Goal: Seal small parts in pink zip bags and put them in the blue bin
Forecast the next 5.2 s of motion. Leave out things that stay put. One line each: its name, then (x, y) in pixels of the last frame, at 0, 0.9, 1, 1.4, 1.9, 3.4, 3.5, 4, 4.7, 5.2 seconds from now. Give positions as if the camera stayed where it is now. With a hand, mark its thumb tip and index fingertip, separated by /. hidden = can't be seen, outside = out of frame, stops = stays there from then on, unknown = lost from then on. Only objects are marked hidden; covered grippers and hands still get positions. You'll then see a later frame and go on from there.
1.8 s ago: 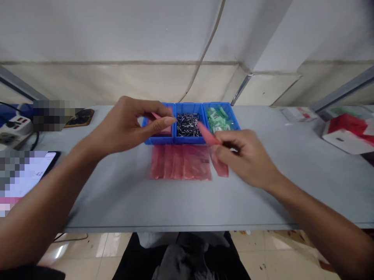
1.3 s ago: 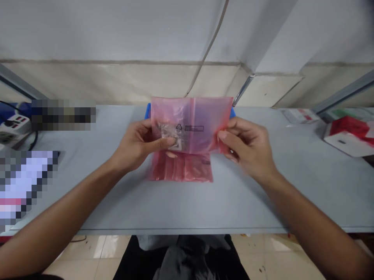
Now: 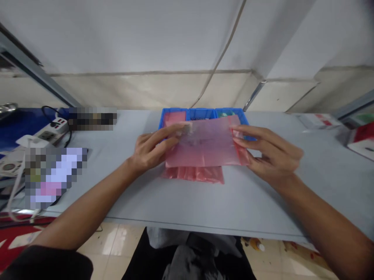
pink zip bag with small parts: (205, 143) (204, 145) (201, 133) (213, 137) (183, 123) hidden (179, 127) (177, 119) stops
pink zip bag with small parts: (209, 173) (209, 173) (209, 173) (209, 173) (209, 173) (209, 173) (210, 165) (218, 145) (207, 131) (202, 146)
left hand: (171, 142)/(177, 145) (179, 138)/(171, 137) (179, 135)/(171, 135) (192, 146)/(184, 132) (181, 131)/(172, 118) unknown
right hand: (238, 144)/(235, 145) (235, 146)/(237, 149) (233, 145)/(238, 145) (246, 134)/(233, 144) (218, 152)/(214, 135) (210, 168)/(198, 154) (214, 165)/(202, 158) (240, 148)/(234, 138) (236, 142)/(248, 113) (237, 149)/(234, 165)

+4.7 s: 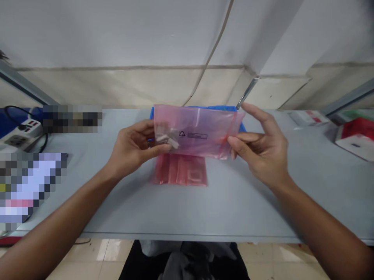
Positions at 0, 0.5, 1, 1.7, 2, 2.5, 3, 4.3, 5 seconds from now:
pink zip bag with small parts: (196, 132) (191, 149) (191, 138) (198, 140) (198, 143) (187, 142) (163, 122) (168, 125) (163, 118)
pink zip bag with small parts: (192, 170) (192, 170) (192, 170) (192, 170) (192, 170) (192, 170) (192, 170) (195, 167) (193, 158)
left hand: (172, 148)/(168, 124) (154, 143)/(158, 150) (155, 142)/(154, 141) (165, 142)/(159, 151) (169, 142)/(157, 154) (178, 151)/(177, 143) (154, 118)/(150, 104) (170, 134)/(176, 129) (178, 136)/(189, 116)
right hand: (229, 142)/(242, 110) (230, 150)/(227, 168) (230, 151)/(227, 164) (231, 140)/(239, 145) (236, 136)/(241, 144) (209, 160)/(200, 150) (207, 162)/(197, 163) (204, 171)/(192, 166) (232, 159)/(213, 157)

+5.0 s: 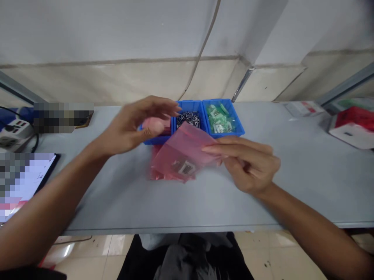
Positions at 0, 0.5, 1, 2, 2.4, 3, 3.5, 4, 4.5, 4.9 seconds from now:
pink zip bag with small parts: (186, 152) (187, 130) (187, 140) (188, 134) (185, 143) (186, 126) (192, 131) (181, 140) (145, 108) (158, 117)
left hand: (170, 130)/(181, 109) (155, 130)/(155, 99) (163, 141)/(165, 125) (162, 137)/(159, 114) (155, 145)/(158, 142) (142, 142)/(128, 146) (154, 133)/(154, 130) (172, 143)/(171, 139) (147, 117)/(141, 108) (153, 122)/(155, 111)
right hand: (226, 152)/(206, 151) (225, 138)/(225, 131) (217, 146)/(233, 102) (222, 138)/(224, 131) (223, 144)/(222, 135) (228, 141)/(221, 141) (224, 139)/(231, 133) (217, 143)/(207, 144) (204, 152)/(196, 143) (202, 152)/(193, 150)

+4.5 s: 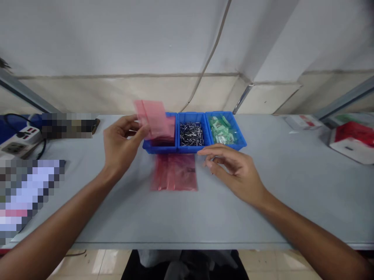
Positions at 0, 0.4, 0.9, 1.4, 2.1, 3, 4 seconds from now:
pink zip bag with small parts: (151, 119) (163, 128) (164, 129) (164, 133) (163, 140) stops
pink zip bag with small parts: (182, 173) (182, 173) (182, 173) (187, 171) (191, 142) (191, 149) (192, 147)
left hand: (153, 128)/(147, 119) (158, 132)/(161, 122) (164, 136)/(171, 135) unknown
right hand: (208, 163)/(200, 154) (206, 163)/(197, 162) (188, 187)/(177, 175) (201, 175)/(186, 167) (232, 155)/(230, 138) (231, 155)/(231, 151) (228, 156)/(234, 147)

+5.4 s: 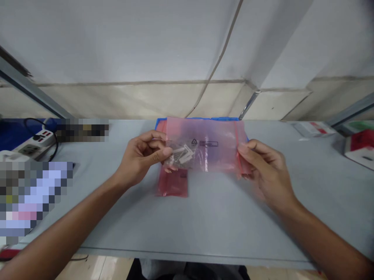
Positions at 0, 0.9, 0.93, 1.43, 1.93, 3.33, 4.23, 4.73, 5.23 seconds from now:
pink zip bag with small parts: (205, 145) (167, 124) (168, 125) (170, 133) (171, 134) (170, 129) (170, 129) (170, 129) hidden
pink zip bag with small parts: (173, 182) (173, 182) (173, 182) (173, 182) (182, 180) (206, 166) (202, 153) (203, 166) (202, 158)
left hand: (172, 150)/(169, 143) (166, 129)/(161, 120) (165, 128)/(159, 118) (172, 140)/(180, 136) (173, 143)/(181, 143) (183, 176)/(196, 140) (167, 157)/(167, 141) (170, 162)/(169, 163) (159, 158)/(153, 165)
right hand: (238, 148)/(244, 161) (216, 166)/(209, 161) (216, 166)/(209, 161) (210, 176)/(200, 173) (192, 198)/(181, 195) (229, 171)/(224, 164) (241, 160)/(257, 123) (241, 163)/(245, 157) (246, 160)/(253, 165)

